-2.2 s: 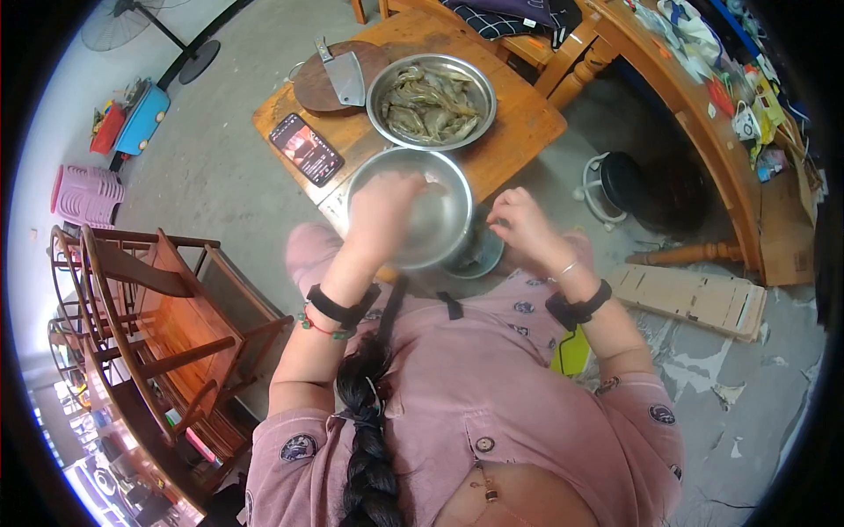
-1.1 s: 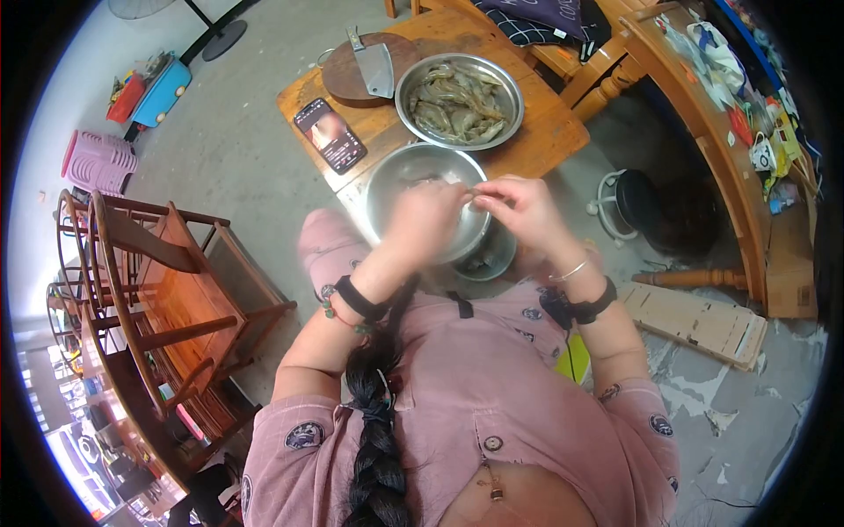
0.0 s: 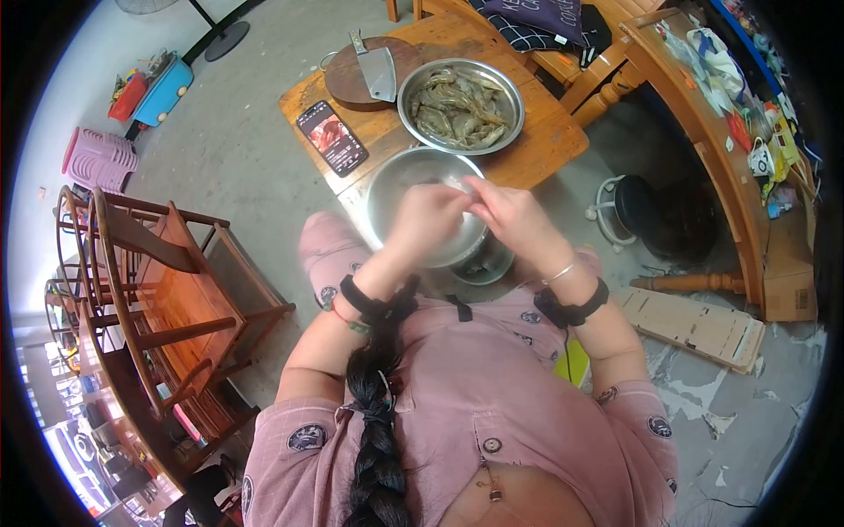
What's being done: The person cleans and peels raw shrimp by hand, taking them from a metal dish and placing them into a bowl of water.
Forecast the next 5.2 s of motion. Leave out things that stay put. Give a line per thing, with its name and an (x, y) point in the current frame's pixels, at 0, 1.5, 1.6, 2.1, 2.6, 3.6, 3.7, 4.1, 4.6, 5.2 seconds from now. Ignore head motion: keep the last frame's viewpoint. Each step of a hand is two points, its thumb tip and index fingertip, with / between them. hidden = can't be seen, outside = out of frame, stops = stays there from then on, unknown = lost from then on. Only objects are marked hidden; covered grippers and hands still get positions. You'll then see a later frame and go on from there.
raw grey shrimp: (470, 198) (470, 195) (471, 195) (471, 196) (474, 194) (463, 186) (457, 181) (445, 176) (452, 185) (457, 189)
left hand: (466, 197)/(466, 200) (467, 187)/(471, 190) (468, 187)/(472, 190) (468, 183)/(472, 185) (470, 186)/(474, 187) (456, 166)/(456, 161) (445, 163)/(446, 161) (429, 173)/(435, 179) (439, 184)/(442, 192) (448, 188)/(452, 199)
right hand: (471, 205)/(475, 188) (481, 192)/(477, 182) (480, 194)/(476, 184) (478, 188)/(472, 177) (482, 187)/(477, 178) (477, 213)/(466, 217) (480, 213)/(473, 217) (516, 226)/(521, 223) (521, 227)/(518, 226) (502, 219)/(505, 215)

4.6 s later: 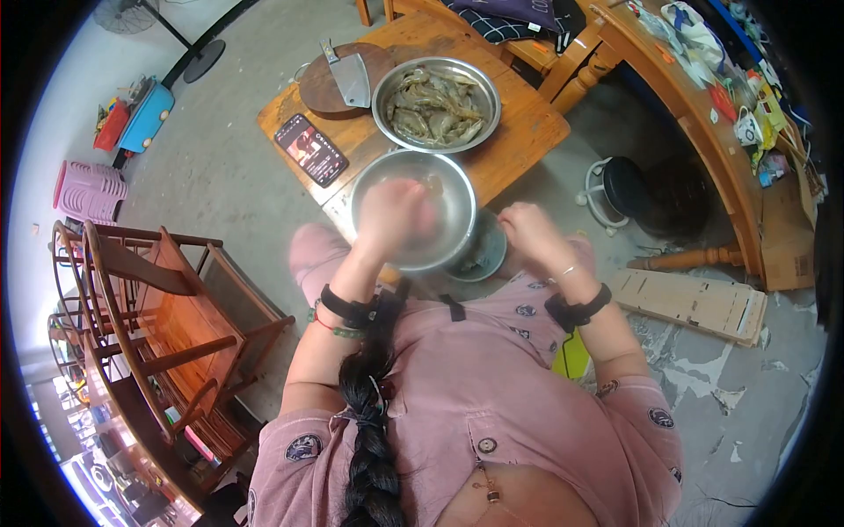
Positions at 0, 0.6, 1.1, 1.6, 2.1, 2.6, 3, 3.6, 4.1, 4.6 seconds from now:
raw grey shrimp: (431, 186) (435, 189) (436, 192) (438, 195) (441, 202) (439, 199) (442, 204) (447, 203) (453, 197) (456, 196)
left hand: (418, 186)/(422, 194) (427, 189)/(432, 199) (424, 192)/(427, 200) (435, 198)/(435, 209) (439, 203)/(439, 211) (434, 198)/(438, 209) (439, 201)/(439, 211) (438, 195)/(440, 195) (444, 202)/(448, 192) (447, 200)/(451, 187)
right hand: (505, 220)/(503, 219) (483, 215)/(486, 211) (498, 216)/(491, 212) (450, 205)/(446, 193) (453, 208)/(446, 200) (450, 204)/(443, 195) (452, 201)/(444, 196) (452, 191)/(447, 195) (463, 184)/(454, 193) (468, 183)/(457, 191)

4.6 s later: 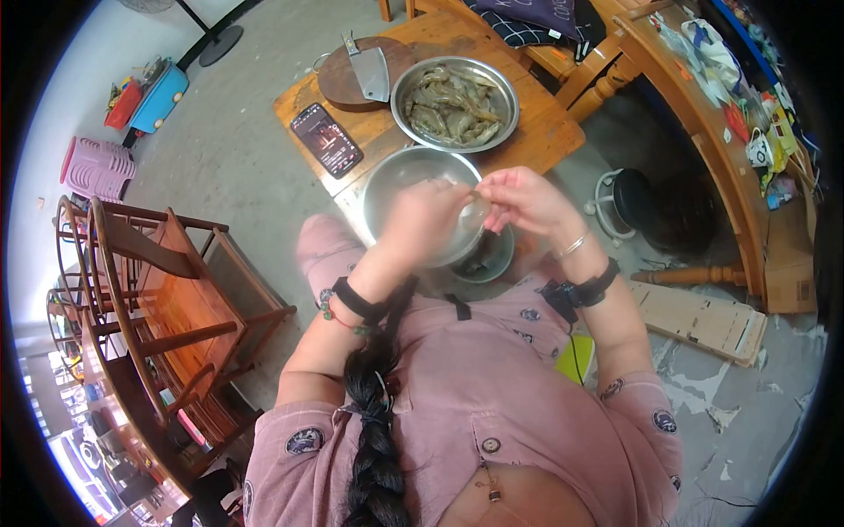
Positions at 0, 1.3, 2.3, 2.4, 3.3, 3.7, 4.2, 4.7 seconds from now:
raw grey shrimp: (473, 196) (450, 186) hidden hidden hidden hidden hidden hidden
raw grey shrimp: hidden hidden hidden hidden hidden (445, 91) (458, 158) (471, 181)
left hand: (464, 199)/(469, 187) (442, 177)/(442, 167) (418, 190)/(410, 169) (422, 191)/(416, 176) (431, 192)/(428, 181) (398, 170)/(395, 163) (454, 170)/(445, 145) (464, 186)/(458, 181)
right hand: (486, 184)/(474, 191) (492, 216)/(506, 220) (515, 223)/(513, 222) (515, 225)/(511, 224) (448, 96)/(447, 91) (449, 96)/(452, 95) (462, 172)/(467, 163) (476, 193)/(479, 183)

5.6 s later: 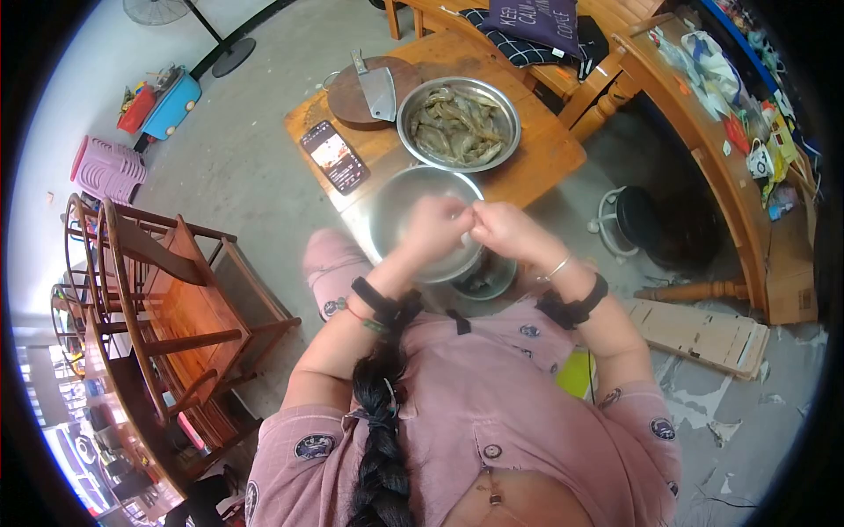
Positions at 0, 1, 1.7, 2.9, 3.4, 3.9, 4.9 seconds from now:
raw grey shrimp: (472, 215) (492, 216) (492, 216) (447, 219) (450, 218) (453, 216) (448, 210)
left hand: (471, 210)/(469, 217) (471, 218)/(479, 199) (463, 225)/(482, 202) (438, 219)/(441, 226) (447, 223)/(445, 233) (448, 221)/(450, 230) (446, 215)/(449, 223)
right hand: (471, 223)/(480, 218) (489, 211)/(499, 228) (492, 216)/(509, 227) (504, 228)/(506, 217) (457, 226)/(461, 221) (454, 226)/(458, 223) (452, 219)/(450, 209)

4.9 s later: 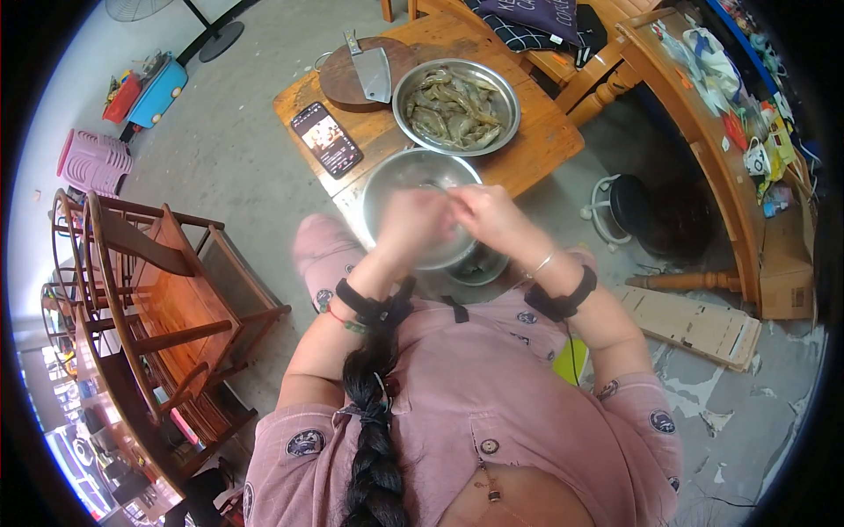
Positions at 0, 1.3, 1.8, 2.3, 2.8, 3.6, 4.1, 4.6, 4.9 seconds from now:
raw grey shrimp: (448, 195) (453, 191) (451, 190) (462, 191) (463, 189) (452, 184) (442, 189) (469, 197) (467, 194)
left hand: (445, 200)/(447, 209) (449, 197)/(453, 202) (450, 194)/(455, 201) (456, 195)/(457, 195) (449, 187)/(449, 178) (444, 184)/(440, 180) (436, 190)/(439, 204) (452, 197)/(454, 207) (462, 204)/(464, 214)
right hand: (454, 205)/(451, 194) (463, 201)/(456, 187) (462, 197)/(456, 182) (469, 186)/(460, 188) (468, 191)/(459, 191) (515, 200)/(510, 204) (519, 234)/(513, 229) (482, 193)/(472, 196) (474, 186)/(468, 194)

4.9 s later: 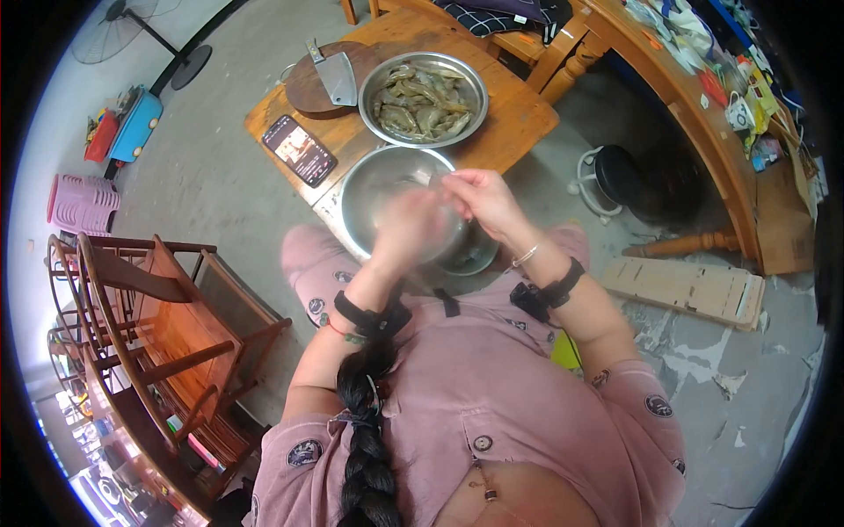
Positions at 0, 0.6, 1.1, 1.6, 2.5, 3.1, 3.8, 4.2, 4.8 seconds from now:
raw grey shrimp: (439, 184) (444, 185) (446, 187) (432, 198) (429, 197) (427, 200) (430, 198) stops
left hand: (436, 196)/(439, 205) (440, 198)/(444, 211) (432, 189)/(443, 204) (427, 198)/(429, 216) (421, 205)/(422, 219) (428, 209)/(427, 223) (435, 207)/(435, 221) (427, 199)/(429, 214) (432, 204)/(432, 215)
right hand: (444, 176)/(440, 185) (448, 179)/(437, 178) (452, 176)/(443, 174) (485, 169)/(488, 163) (490, 211)/(490, 205) (444, 206)/(440, 194) (441, 211)/(442, 209) (435, 203)/(433, 198) (434, 193)/(433, 193)

